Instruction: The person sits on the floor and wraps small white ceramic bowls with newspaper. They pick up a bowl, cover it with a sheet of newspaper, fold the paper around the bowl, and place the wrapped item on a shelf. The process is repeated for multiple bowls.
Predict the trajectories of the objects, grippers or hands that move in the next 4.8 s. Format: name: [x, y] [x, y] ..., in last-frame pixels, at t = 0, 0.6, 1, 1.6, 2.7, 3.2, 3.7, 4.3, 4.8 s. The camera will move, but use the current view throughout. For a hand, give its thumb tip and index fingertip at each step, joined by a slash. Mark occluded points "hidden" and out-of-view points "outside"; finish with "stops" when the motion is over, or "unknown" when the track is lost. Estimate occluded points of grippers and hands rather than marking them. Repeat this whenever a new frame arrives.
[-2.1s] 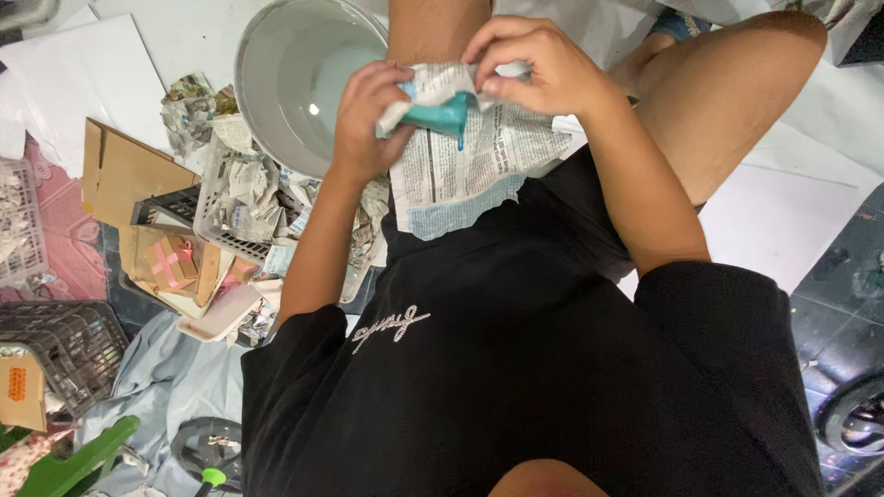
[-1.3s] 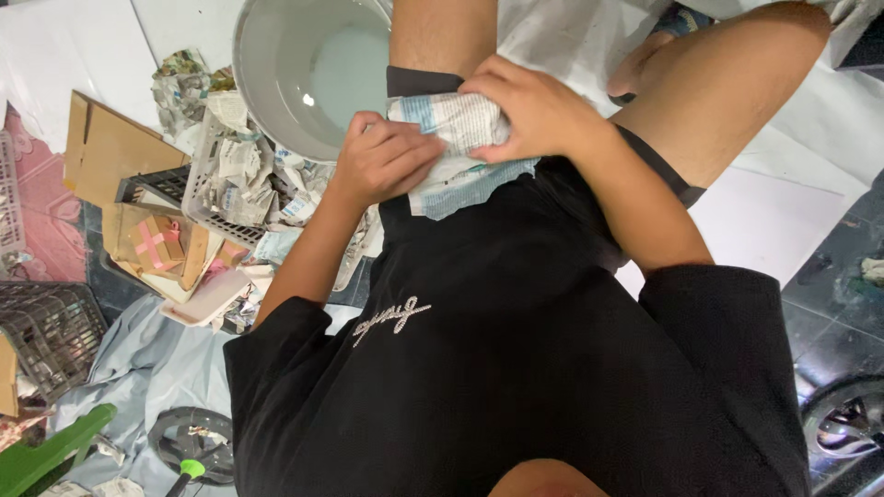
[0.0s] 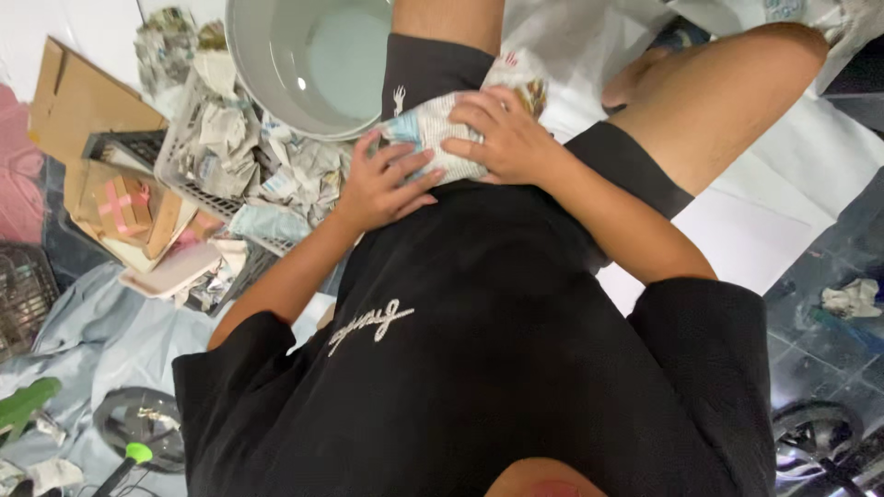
newspaper sheet with light blue patch: [439, 135] [470, 142] [475, 143] [454, 153] hidden hidden hidden hidden hidden
left hand: [433, 194]/[438, 165] [457, 194]/[443, 96] [458, 193]/[448, 104] [453, 194]/[448, 105] unknown
right hand: [467, 169]/[447, 139] [482, 185]/[450, 136] [507, 151]/[507, 129] [477, 181]/[474, 173] unknown

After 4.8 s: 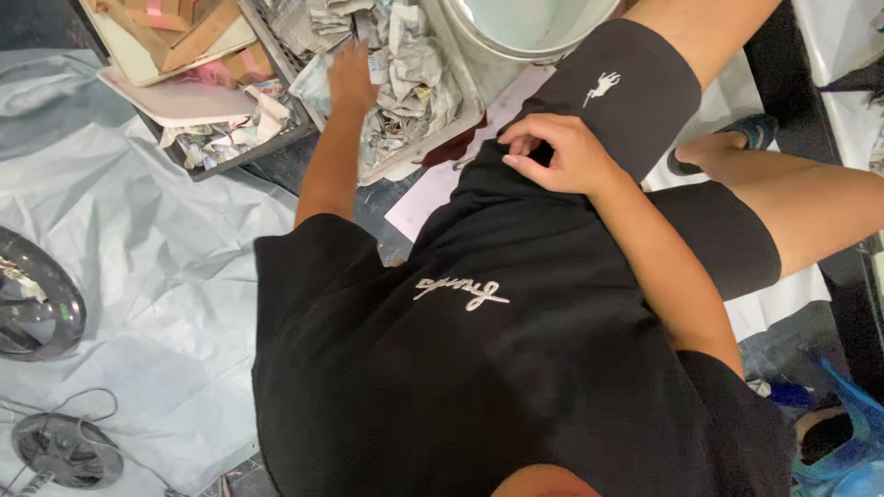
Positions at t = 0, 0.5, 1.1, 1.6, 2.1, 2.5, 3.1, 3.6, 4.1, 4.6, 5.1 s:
newspaper sheet with blue headline: hidden hidden hidden hidden [420, 5] [747, 226] [783, 241] [814, 255] [745, 243] [779, 253] [754, 208]
left hand: [377, 86]/[363, 39] [392, 34]/[393, 36] [415, 46]/[428, 39] [410, 65]/[385, 38] [412, 42]/[397, 32] [727, 238]/[762, 213] [787, 244]/[777, 239] [817, 235]/[805, 233] [791, 216]/[786, 213] [808, 261]/[849, 237] [746, 194]/[759, 166]
right hand: [510, 159]/[507, 140] [505, 148]/[503, 129] [483, 154]/[481, 135] [475, 148]/[472, 130] [492, 140]/[488, 116] [757, 234]/[751, 208] [793, 246]/[797, 260] [842, 269]/[871, 264] [774, 233]/[753, 232] [786, 241]/[782, 235] [810, 234]/[797, 228]

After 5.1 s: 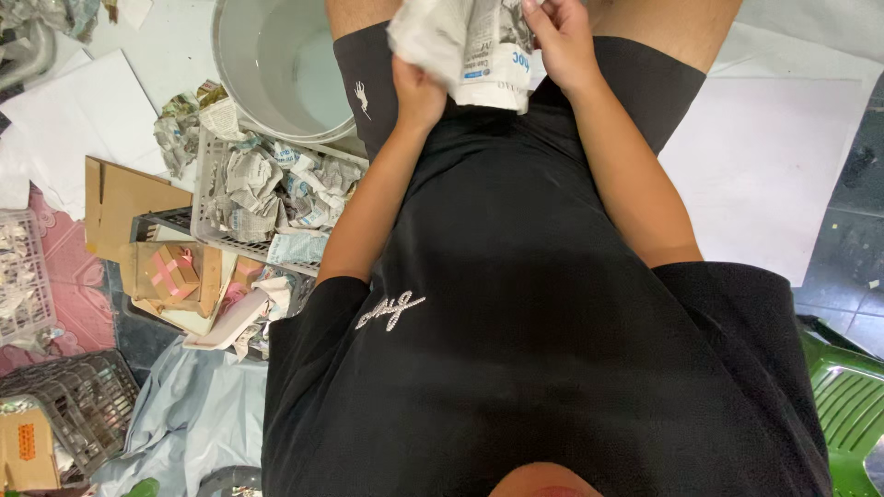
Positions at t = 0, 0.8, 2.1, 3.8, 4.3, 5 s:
newspaper sheet with blue headline: [470, 48] [458, 51] [414, 78] [392, 99] [392, 105] [377, 111]
left hand: [448, 51]/[431, 27] [478, 59]/[452, 51] [383, 91]/[381, 91] [442, 127]/[433, 85] [435, 128]/[428, 92] [453, 148]/[452, 128]
right hand: [529, 6]/[523, 11] [468, 124]/[464, 44] [454, 48]/[447, 31] unknown

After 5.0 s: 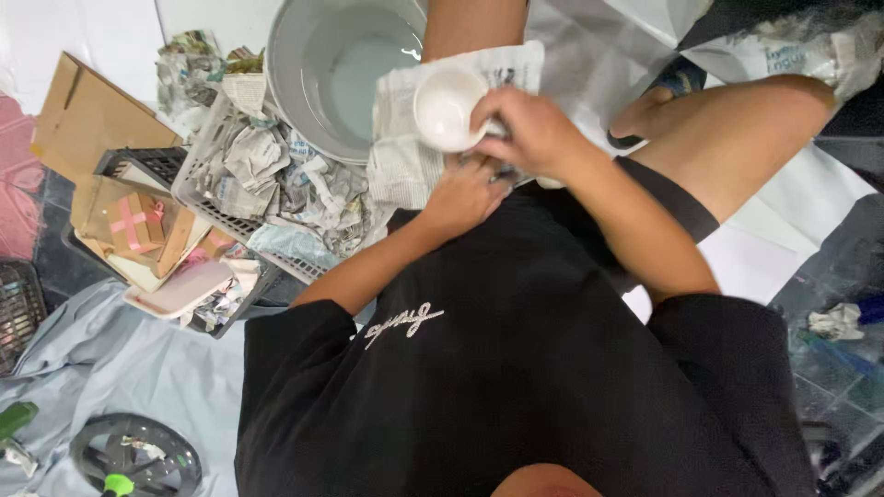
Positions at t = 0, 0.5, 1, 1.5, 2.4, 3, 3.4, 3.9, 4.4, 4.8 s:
newspaper sheet with blue headline: [449, 135] [458, 143] [446, 129] [515, 130] [464, 148] [461, 155] [468, 154] [471, 155] [479, 135] [470, 135]
small white ceramic bowl: [450, 109] [477, 113] [481, 113] [480, 126] hidden hidden [468, 147] [472, 151] hidden hidden
left hand: [503, 190]/[507, 173] [414, 111]/[401, 97] [416, 93]/[413, 85] [474, 142]/[462, 130] [462, 125]/[456, 109] [482, 134]/[488, 117] [470, 113]/[488, 107] [473, 118]/[495, 114] [473, 151]/[464, 85] [438, 189]/[411, 185]
right hand: [473, 140]/[487, 115] [486, 154]/[484, 143] [484, 155]/[484, 142] [545, 98]/[570, 69] [485, 177]/[490, 159] [518, 172]/[521, 159] [491, 163]/[494, 158] [491, 186]/[478, 170] [496, 170]/[498, 162] [496, 171]/[497, 162]

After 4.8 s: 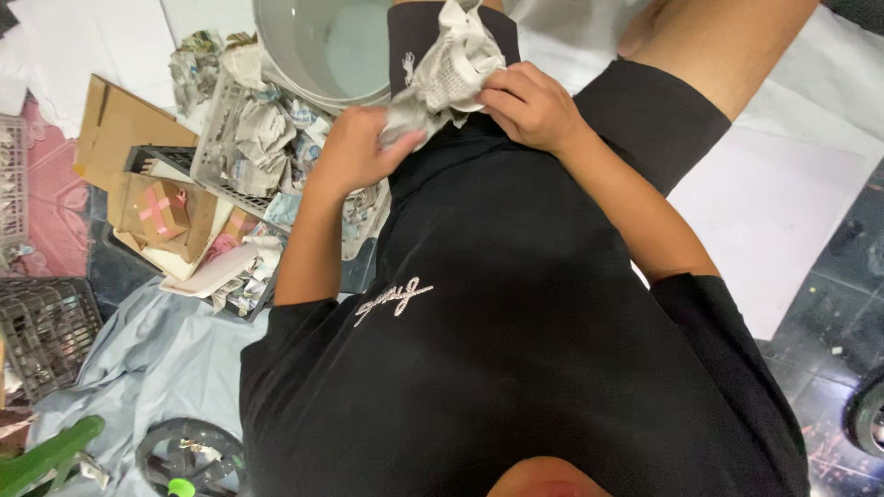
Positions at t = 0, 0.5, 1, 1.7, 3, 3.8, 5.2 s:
newspaper sheet with blue headline: [449, 72] [464, 65] [474, 58] [544, 3] hidden hidden hidden
left hand: [423, 136]/[397, 137] [462, 135]/[464, 101] [466, 118]/[468, 97] [559, 68]/outside outside [369, 47]/outside [385, 162]/[386, 164]
right hand: [484, 109]/[482, 97] [484, 115]/[478, 88] [479, 117]/[471, 100] [553, 49]/[556, 12] outside [486, 0]/outside [312, 157]/[309, 157]

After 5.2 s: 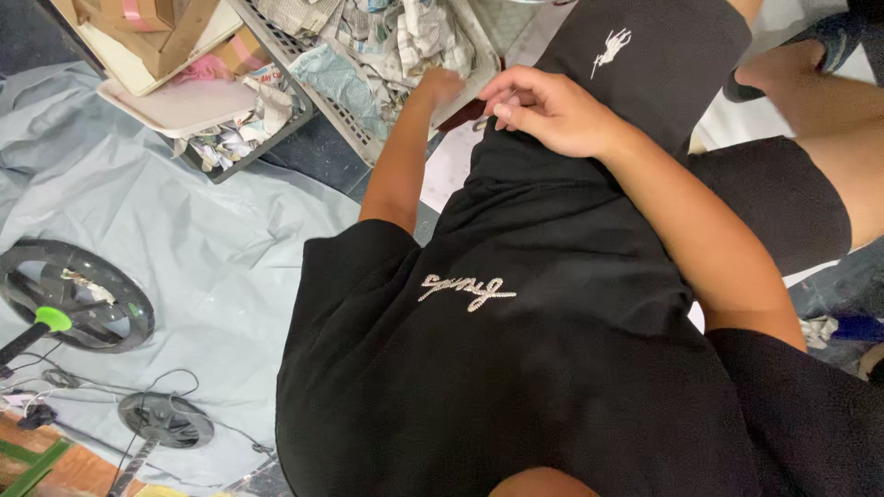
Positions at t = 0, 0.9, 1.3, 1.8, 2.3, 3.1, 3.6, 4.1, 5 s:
newspaper sheet with photo and blue headline: hidden [435, 59] [650, 27] [739, 75] [728, 81] [781, 73] [826, 42] [742, 36] [798, 53]
left hand: [468, 80]/[463, 79] [404, 70]/[395, 55] [612, 159]/[667, 153] [720, 186]/[798, 132] [722, 126]/[722, 118] [735, 140]/[723, 130] [755, 97]/[788, 48] outside outside
right hand: [501, 110]/[485, 98] [502, 110]/[486, 99] [621, 136]/[691, 31] [718, 105]/[697, 81] [683, 145]/[745, 75] [677, 176]/[809, 126] [827, 116]/[807, 106] outside outside/[881, 60]

